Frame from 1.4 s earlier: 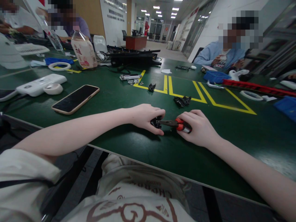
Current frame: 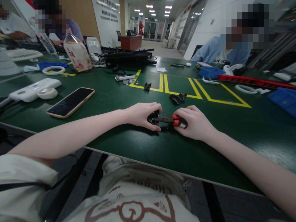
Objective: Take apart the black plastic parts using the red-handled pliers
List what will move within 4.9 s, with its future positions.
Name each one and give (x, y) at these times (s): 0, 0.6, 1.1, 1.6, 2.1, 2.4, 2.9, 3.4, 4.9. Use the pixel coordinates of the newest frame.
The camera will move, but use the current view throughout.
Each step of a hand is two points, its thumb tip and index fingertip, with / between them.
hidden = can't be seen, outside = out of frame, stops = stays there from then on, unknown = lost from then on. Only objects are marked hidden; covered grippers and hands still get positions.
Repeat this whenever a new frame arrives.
right hand: (174, 124)/(174, 120) (176, 125)/(176, 121) (177, 126)/(177, 123) (177, 125)/(175, 120) (176, 123)/(175, 118) (177, 120)/(177, 115) (176, 121)/(176, 115) (178, 119)/(177, 114) (176, 126)/(176, 121)

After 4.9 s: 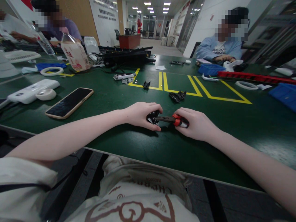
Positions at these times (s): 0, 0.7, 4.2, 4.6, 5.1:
red-handled pliers: (174, 120) (174, 120) (178, 114) (177, 115) (181, 111)
left hand: (159, 130)/(161, 114) (156, 136)/(157, 115) unknown
right hand: (176, 124)/(175, 119) (170, 127)/(173, 117) (177, 119)/(176, 114) (173, 120)/(172, 113) (175, 115)/(176, 113)

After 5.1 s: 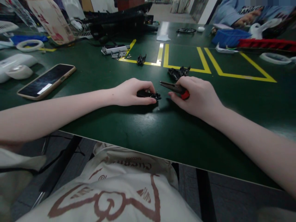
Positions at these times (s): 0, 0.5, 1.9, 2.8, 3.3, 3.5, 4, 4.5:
red-handled pliers: (179, 89) (174, 95) stops
left hand: (155, 102)/(152, 96) (155, 107)/(150, 101) (155, 109)/(153, 101) (156, 108)/(155, 99) (157, 106)/(155, 98) (157, 106)/(155, 101) (156, 109)/(155, 101) (155, 107)/(157, 98)
right hand: (171, 94)/(172, 92) (172, 99)/(172, 98) (172, 99)/(172, 99) (172, 100)/(176, 101) stops

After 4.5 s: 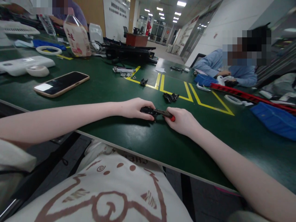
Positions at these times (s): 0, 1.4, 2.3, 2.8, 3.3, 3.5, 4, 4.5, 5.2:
right hand: (166, 117)/(169, 119) (167, 116)/(168, 116) (168, 117)/(168, 116) (167, 118)/(169, 119) (168, 118)/(165, 112) stops

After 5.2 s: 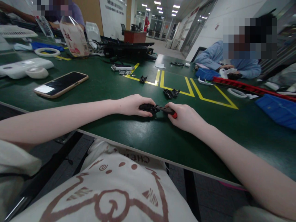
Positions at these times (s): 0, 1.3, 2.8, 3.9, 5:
left hand: (151, 116)/(154, 108) (153, 114)/(153, 111) (151, 116)/(154, 109) (152, 115)/(152, 111) (153, 120)/(152, 114)

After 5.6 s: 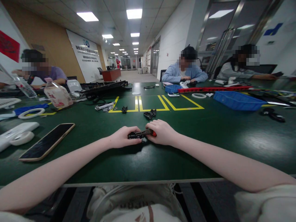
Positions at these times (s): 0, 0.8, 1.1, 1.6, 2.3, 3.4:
red-handled pliers: (148, 132) (145, 129) (145, 128) (145, 128) (146, 124) (150, 124)
black plastic part: (136, 136) (136, 133) stops
left hand: (142, 142)/(140, 137) (142, 140)/(140, 134) (140, 137)/(140, 131) (140, 138)/(139, 133) (137, 131)/(137, 125) (133, 125)/(133, 125)
right hand: (148, 135)/(148, 132) (146, 130)/(145, 129) (143, 129)/(144, 128) (144, 129)/(143, 127) (145, 126)/(143, 123) (155, 128)/(151, 120)

